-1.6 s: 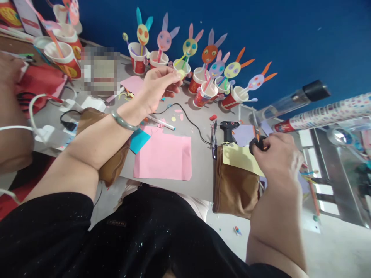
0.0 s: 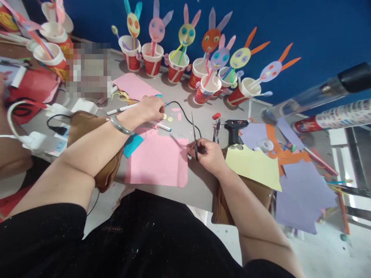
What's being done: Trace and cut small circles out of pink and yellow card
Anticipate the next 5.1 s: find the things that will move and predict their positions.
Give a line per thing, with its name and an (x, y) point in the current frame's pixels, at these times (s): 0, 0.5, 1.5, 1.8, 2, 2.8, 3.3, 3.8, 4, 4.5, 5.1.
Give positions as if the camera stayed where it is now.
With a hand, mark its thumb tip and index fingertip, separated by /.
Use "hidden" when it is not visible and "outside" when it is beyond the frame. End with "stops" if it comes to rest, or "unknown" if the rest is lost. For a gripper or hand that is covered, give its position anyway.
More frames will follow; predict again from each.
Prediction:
black-handled scissors: (195, 142) (195, 142) (201, 139) (199, 141) (190, 142) (214, 134) (210, 136) (213, 137) (214, 136) (207, 139) (201, 139)
small yellow card circle: (170, 119) (171, 119) (180, 111) (183, 113) (182, 110) (195, 139) (196, 142) (198, 142) (199, 141) (196, 122) (195, 123)
left hand: (161, 117)/(160, 117) (168, 117)/(168, 117) (179, 113)/(178, 112) (183, 114)/(181, 108) (181, 112)/(181, 103) (195, 137)/(195, 135) (196, 143)/(196, 138) (200, 141)/(195, 144) (200, 142)/(196, 144) (200, 123)/(190, 124) (202, 121)/(189, 127)
right hand: (185, 148)/(194, 153) (183, 149)/(194, 153) (187, 145)/(198, 151) (187, 146)/(198, 151) (186, 150)/(197, 153) (194, 140)/(200, 143) (190, 145)/(200, 149) (193, 144)/(201, 147) (194, 143)/(201, 146) (192, 151)/(200, 149) (192, 158)/(194, 154)

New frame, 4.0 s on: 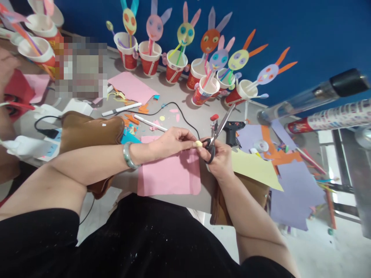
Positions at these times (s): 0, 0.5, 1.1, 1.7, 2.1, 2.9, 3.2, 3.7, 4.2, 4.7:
black-handled scissors: (214, 139) (207, 142) (201, 143) stops
small yellow card circle: (198, 144) (196, 125) (196, 127) (196, 127) (196, 127) stops
left hand: (200, 145)/(195, 147) (200, 127)/(190, 127) (203, 124)/(189, 130) (200, 127)/(189, 131) (199, 127)/(188, 131) (200, 127)/(187, 129) (200, 128)/(188, 130) (201, 127)/(187, 130) (200, 127)/(189, 129) (200, 131)/(190, 132)
right hand: (194, 146)/(201, 149) (193, 155)/(199, 152) (193, 163)/(194, 157) (192, 161)/(194, 157) (191, 161)/(195, 157) (193, 162)/(195, 157) (194, 162)/(196, 158) (194, 162)/(197, 159) stops

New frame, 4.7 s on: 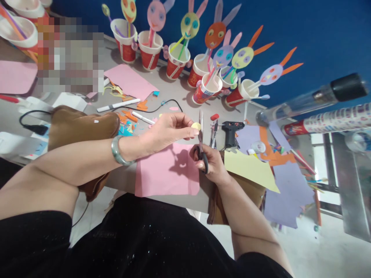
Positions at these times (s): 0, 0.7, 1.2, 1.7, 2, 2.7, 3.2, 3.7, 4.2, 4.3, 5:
left hand: (204, 132)/(192, 132) (199, 131)/(190, 129) (199, 130)/(189, 130) (203, 128)/(190, 128) (202, 128)/(191, 130) (201, 128)/(189, 130) (199, 126)/(189, 128) (197, 129)/(190, 132) (195, 129)/(190, 132) stops

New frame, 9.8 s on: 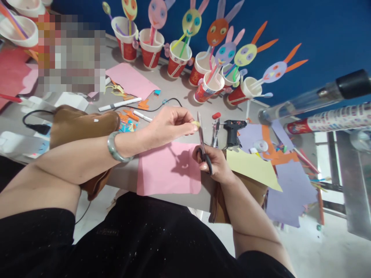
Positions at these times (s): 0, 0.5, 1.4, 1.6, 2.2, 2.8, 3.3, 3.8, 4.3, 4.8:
left hand: (201, 127)/(187, 130) (200, 128)/(186, 129) (207, 105)/(192, 127) (204, 125)/(192, 129) (196, 130)/(188, 133) stops

